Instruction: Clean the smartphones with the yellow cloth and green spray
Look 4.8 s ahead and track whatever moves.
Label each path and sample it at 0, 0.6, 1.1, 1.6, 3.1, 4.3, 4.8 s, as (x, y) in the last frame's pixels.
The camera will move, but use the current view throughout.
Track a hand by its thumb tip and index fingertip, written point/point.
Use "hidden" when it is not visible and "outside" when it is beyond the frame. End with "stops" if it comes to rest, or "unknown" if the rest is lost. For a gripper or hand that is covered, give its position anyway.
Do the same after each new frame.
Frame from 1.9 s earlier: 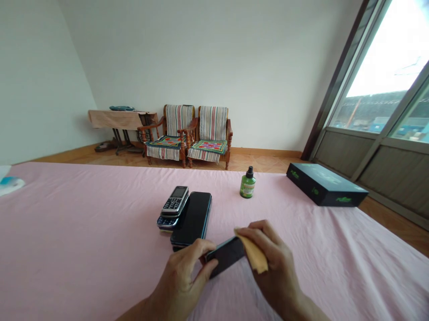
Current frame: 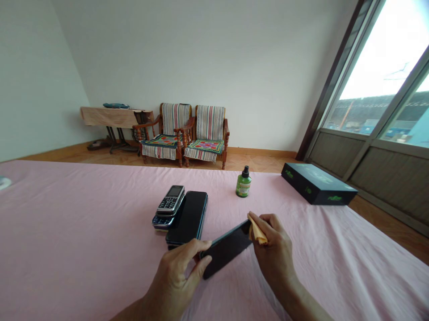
yellow cloth: (258, 233) (259, 232) (263, 232) (255, 231) (242, 250) (262, 280) (239, 288)
left hand: (207, 254)/(212, 249) (207, 256)/(212, 248) (207, 255)/(212, 247) (207, 255)/(211, 247) (207, 257)/(214, 250) (212, 262)/(211, 260) (211, 257)/(220, 254)
right hand: (257, 231)/(247, 214) (255, 231)/(250, 239) (265, 233)/(254, 229) (257, 231)/(248, 219) (241, 246)/(227, 225) (251, 269)/(248, 256) (234, 303)/(230, 251)

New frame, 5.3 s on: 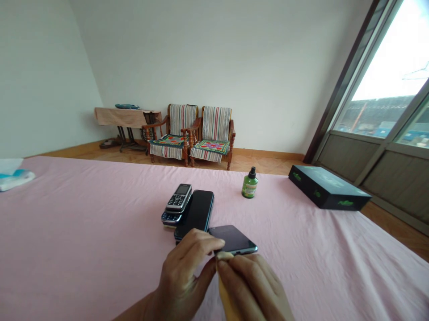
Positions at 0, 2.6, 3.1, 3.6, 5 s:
yellow cloth: (227, 297) hidden hidden hidden (264, 242)
teal-backed smartphone: (231, 241) (229, 238) (231, 239) (229, 239) (240, 260)
left hand: (217, 250)/(225, 248) (215, 251)/(224, 253) (216, 254)/(226, 257) (216, 253)/(225, 252) (232, 294)/(237, 303)

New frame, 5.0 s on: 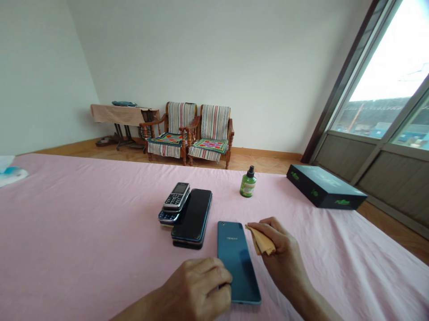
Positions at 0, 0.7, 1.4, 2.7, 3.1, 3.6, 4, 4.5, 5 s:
yellow cloth: (262, 242) (260, 241) (257, 243) (248, 232) (230, 219) (228, 230) (228, 221) (230, 240) (235, 294)
teal-backed smartphone: (237, 259) (233, 254) (233, 243) (234, 252) (233, 253) (234, 255) (233, 254) (232, 254) (231, 247)
left hand: (229, 294)/(234, 303) (228, 292)/(235, 292) (220, 268)/(233, 263) (228, 287)/(225, 287) (225, 292)/(224, 287) (227, 300)/(223, 292) (225, 296)/(222, 291) (222, 299)/(224, 283) (219, 284)/(224, 267)
right hand: (263, 242)/(247, 229) (260, 243)/(244, 231) (253, 242)/(241, 234) (246, 232)/(234, 230) (235, 219)/(224, 218) (236, 229)/(223, 229) (233, 221)/(219, 219) (238, 244)/(218, 239) (231, 290)/(213, 284)

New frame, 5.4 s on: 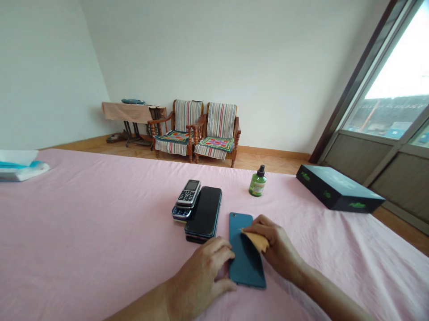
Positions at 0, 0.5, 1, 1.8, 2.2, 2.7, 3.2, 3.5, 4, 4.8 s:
yellow cloth: (257, 241) (250, 234) (262, 305) (262, 237) (275, 308) (245, 216) (248, 261) (257, 297) (271, 269) (274, 264)
teal-backed smartphone: (245, 250) (246, 249) (245, 246) (246, 249) (245, 247) (246, 249) (245, 249) (245, 246) (246, 248) (238, 238)
left hand: (238, 294)/(241, 262) (238, 295)/(241, 263) (238, 293)/(243, 262) (238, 294)/(243, 261) (238, 293)/(242, 263) (238, 293)/(242, 261) (237, 296)/(241, 256) (236, 295)/(238, 260) (240, 300)/(242, 260) (239, 281)/(236, 232)
right hand: (254, 241)/(240, 237) (253, 233)/(234, 226) (247, 306)/(237, 291) (259, 236)/(245, 230) (262, 308)/(248, 291) (249, 219)/(234, 213) (254, 263)/(231, 257) (245, 296)/(232, 287) (262, 266)/(251, 262) (260, 259)/(253, 253)

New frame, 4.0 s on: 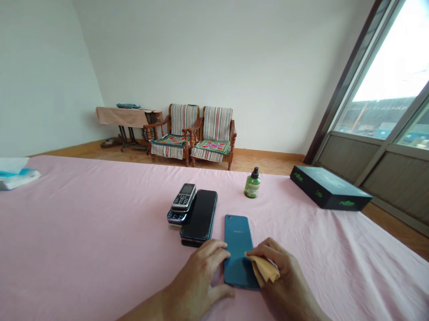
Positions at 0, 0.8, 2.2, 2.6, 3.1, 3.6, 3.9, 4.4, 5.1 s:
yellow cloth: (264, 268) (265, 263) (308, 224) (309, 222) (294, 229) (291, 231) (291, 231) (290, 230) (283, 235)
teal-backed smartphone: (240, 249) (232, 240) (275, 249) (292, 223) stops
black smartphone with blue edges: (200, 214) (200, 214) (200, 214) (200, 214) (200, 214) (200, 214) (202, 217) (234, 224) (247, 266)
left hand: (235, 301)/(236, 262) (234, 283)/(231, 233) (270, 291)/(266, 248) (298, 253)/(289, 234) (238, 268)/(248, 244) (199, 242)/(206, 227) (202, 240)/(207, 230) (237, 238)/(243, 229) (252, 304)/(248, 304)
right hand: (256, 266)/(245, 263) (252, 258)/(245, 253) (301, 213)/(295, 209) (301, 213)/(296, 209) (288, 223)/(281, 217) (287, 227)/(279, 220) (285, 226)/(277, 221) (286, 226)/(278, 220) (274, 231)/(265, 227)

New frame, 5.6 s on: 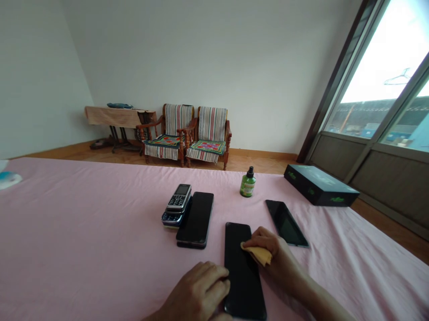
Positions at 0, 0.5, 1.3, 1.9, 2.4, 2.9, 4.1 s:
yellow cloth: (259, 254) (247, 230) (237, 231) (236, 249) (243, 288) outside (286, 311)
left hand: outside/(236, 289) (237, 320)/(236, 289) outside/(234, 290) outside/(236, 295) outside/(231, 260) outside/(236, 264) outside/(235, 267)
right hand: (254, 252)/(240, 251) (250, 231)/(235, 227) (241, 231)/(224, 224) (245, 253)/(224, 249) (249, 291)/(223, 283) outside (273, 313)/outside

